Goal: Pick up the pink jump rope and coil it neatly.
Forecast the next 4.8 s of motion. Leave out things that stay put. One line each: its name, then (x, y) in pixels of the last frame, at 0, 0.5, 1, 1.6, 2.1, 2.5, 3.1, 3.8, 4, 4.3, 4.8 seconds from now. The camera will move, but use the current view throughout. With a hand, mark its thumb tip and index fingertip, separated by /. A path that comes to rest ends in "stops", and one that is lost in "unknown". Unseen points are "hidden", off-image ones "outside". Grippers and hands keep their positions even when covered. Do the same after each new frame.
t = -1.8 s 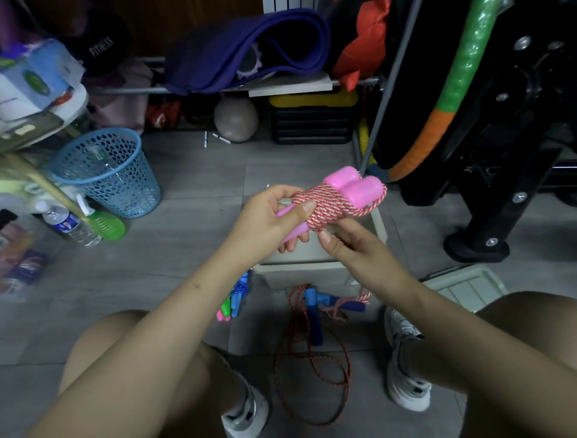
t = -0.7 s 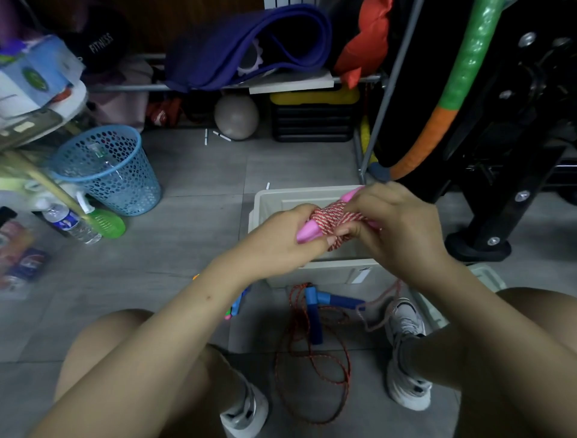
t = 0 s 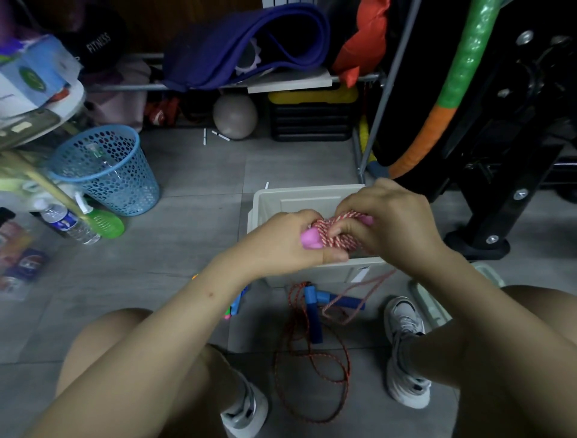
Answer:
pink-handled jump rope with red-and-white cord: (333, 233) (349, 262) (338, 249) (328, 236) (322, 208) (328, 204) (314, 201) (309, 190) (309, 190) (319, 215) (343, 251)
left hand: (344, 248)/(323, 239) (341, 263)/(338, 262) (333, 248)/(331, 219) (315, 229)/(325, 215) (307, 200)/(313, 189) (315, 200)/(311, 192) (306, 197)/(301, 190) (303, 190)/(298, 182) (303, 190)/(297, 181) (317, 216)/(316, 203) (346, 267)/(332, 237)
right hand: (328, 223)/(337, 218) (344, 240)/(347, 223) (342, 219)/(329, 227) (375, 216)/(333, 226) (314, 229)/(310, 232) (313, 214)/(312, 239) (332, 224)/(328, 246) (334, 229)/(336, 240) (339, 219)/(333, 226) (339, 229)/(333, 223) (333, 241)/(334, 234)

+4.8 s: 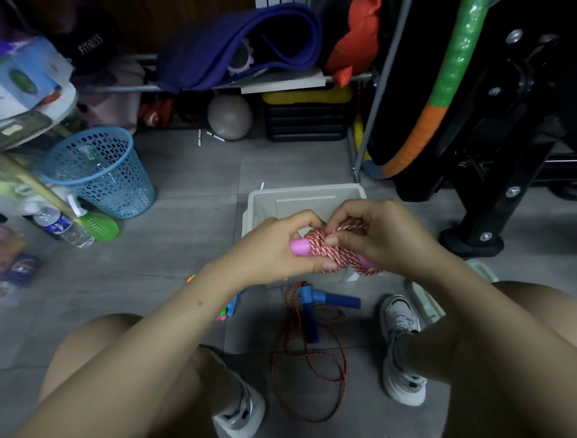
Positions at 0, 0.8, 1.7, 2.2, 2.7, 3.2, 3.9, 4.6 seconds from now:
pink-handled jump rope with red-and-white cord: (334, 250) (339, 261) (320, 236) (309, 206) (312, 203) (293, 184) (310, 216) (337, 259)
left hand: (337, 267)/(323, 237) (337, 284)/(336, 235) (316, 253)/(318, 219) (307, 218)/(306, 184) (312, 212)/(306, 179) (294, 192)/(286, 165) (314, 231)/(320, 190) (332, 279)/(340, 205)
right hand: (324, 241)/(325, 234) (344, 237)/(336, 232) (358, 191)/(316, 211) (319, 206)/(321, 233) (320, 205)/(330, 236) (325, 220)/(315, 236) (334, 223)/(338, 222) (338, 237)/(343, 222)

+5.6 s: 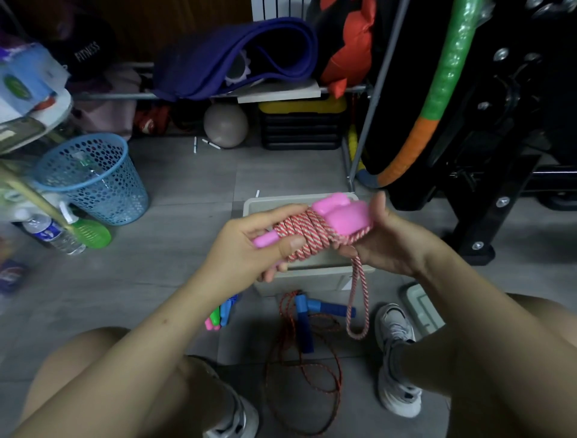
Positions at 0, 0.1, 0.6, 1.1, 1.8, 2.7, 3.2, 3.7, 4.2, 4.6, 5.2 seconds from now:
pink-handled jump rope with red-and-white cord: (308, 230) (301, 217) (308, 213) (301, 207) (303, 206) (327, 273) (321, 279) (320, 281) (326, 280) (312, 273) (301, 224)
left hand: (303, 240)/(306, 204) (295, 226)/(296, 194) (297, 217)/(299, 190) (294, 211)/(293, 181) (300, 218)/(301, 182) (317, 291)/(337, 244) (305, 294)/(330, 248) (307, 296)/(330, 252) (316, 301)/(334, 253) (305, 300)/(317, 246) (296, 238)/(293, 202)
right hand: (372, 200)/(315, 220) (339, 222)/(315, 223) (317, 227)/(324, 222) (320, 231)/(312, 244) (332, 219)/(323, 234) (335, 259)/(345, 227) (337, 244)/(337, 234) (336, 260)/(328, 249) (327, 252)/(329, 237) (335, 223)/(316, 243) (308, 234)/(301, 233)

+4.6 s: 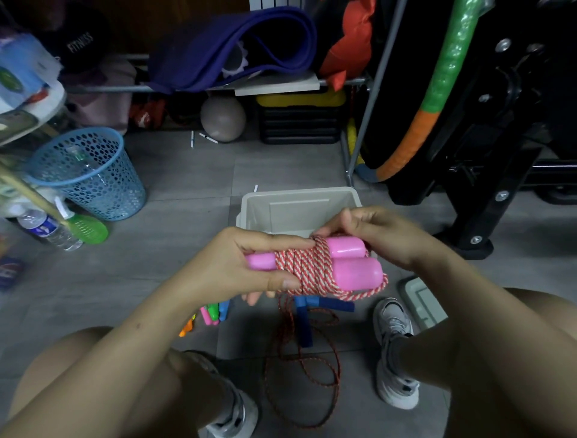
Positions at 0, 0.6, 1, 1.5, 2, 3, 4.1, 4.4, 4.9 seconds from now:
pink-handled jump rope with red-and-white cord: (311, 268) (300, 218) (305, 219) (302, 217) (297, 218) (310, 202) (299, 197) (299, 195) (313, 206)
left hand: (304, 295)/(317, 240) (294, 232)/(292, 195) (305, 212)/(295, 200) (299, 207)/(292, 203) (297, 207)/(291, 207) (308, 226)/(304, 214) (327, 226)/(297, 199) (311, 213)/(291, 190) (302, 217)/(303, 200)
right hand: (335, 217)/(316, 238) (307, 228)/(300, 228) (308, 215)/(302, 230) (313, 216)/(315, 212) (314, 221)/(311, 213) (321, 202)/(331, 204) (306, 200)/(307, 191) (308, 196)/(307, 181) (313, 199)/(309, 192)

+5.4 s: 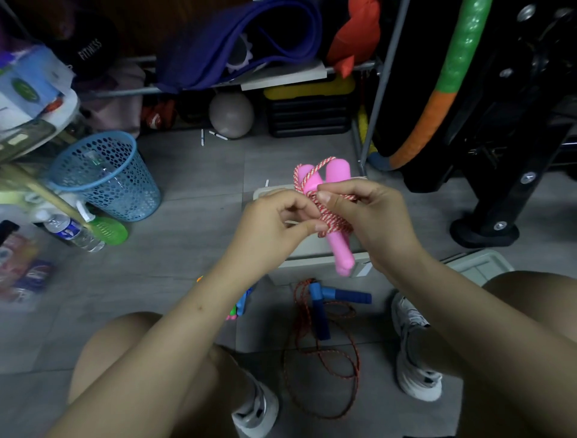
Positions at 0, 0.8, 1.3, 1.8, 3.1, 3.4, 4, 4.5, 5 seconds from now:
pink-handled jump rope with red-and-white cord: (329, 210) (316, 215) (315, 211) (323, 206) (322, 208) (320, 206) (316, 216) (317, 209) (330, 194)
left hand: (323, 226)/(321, 213) (299, 209)/(299, 209) (296, 207)/(296, 202) (302, 194)/(301, 190) (301, 204)/(304, 173) (302, 203)/(293, 182) (308, 213)/(316, 184) (298, 196)/(301, 196) (291, 200)/(299, 204)
right hand: (319, 195)/(319, 188) (313, 202)/(311, 204) (307, 203)/(306, 197) (315, 198)/(313, 193) (310, 194)/(308, 200) (308, 197)/(300, 191) (314, 194)/(310, 202) (305, 204)/(304, 169) (321, 203)/(311, 209)

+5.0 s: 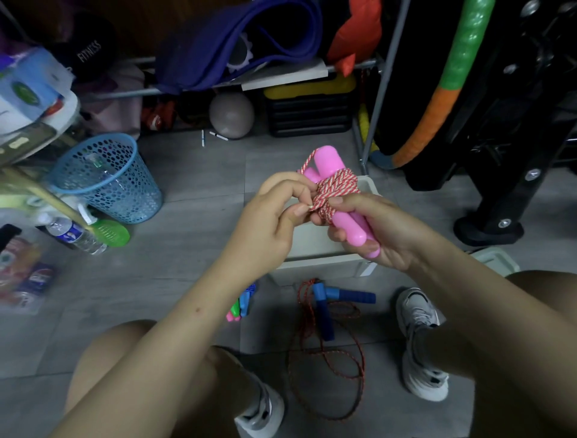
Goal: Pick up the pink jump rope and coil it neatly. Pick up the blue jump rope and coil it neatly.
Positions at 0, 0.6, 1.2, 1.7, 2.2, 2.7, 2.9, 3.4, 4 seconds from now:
pink-handled jump rope with red-and-white cord: (335, 194) (334, 198) (335, 202) (316, 217) (262, 234) (249, 288) (235, 298) (202, 296) (201, 293)
left hand: (296, 201)/(305, 204) (323, 215)/(306, 220) (326, 219)/(314, 227) (308, 219)/(301, 204) (275, 247)/(265, 225) (254, 290)/(250, 286) (242, 302)/(234, 298) (207, 304)/(196, 297) (206, 306)/(201, 301)
right hand: (327, 204)/(317, 209) (325, 190)/(319, 195) (336, 186)/(321, 214) (322, 200)/(308, 204) (275, 216)/(257, 238) (258, 275)/(251, 296) (244, 296)/(249, 298) (213, 301)/(212, 297) (222, 307)/(225, 296)

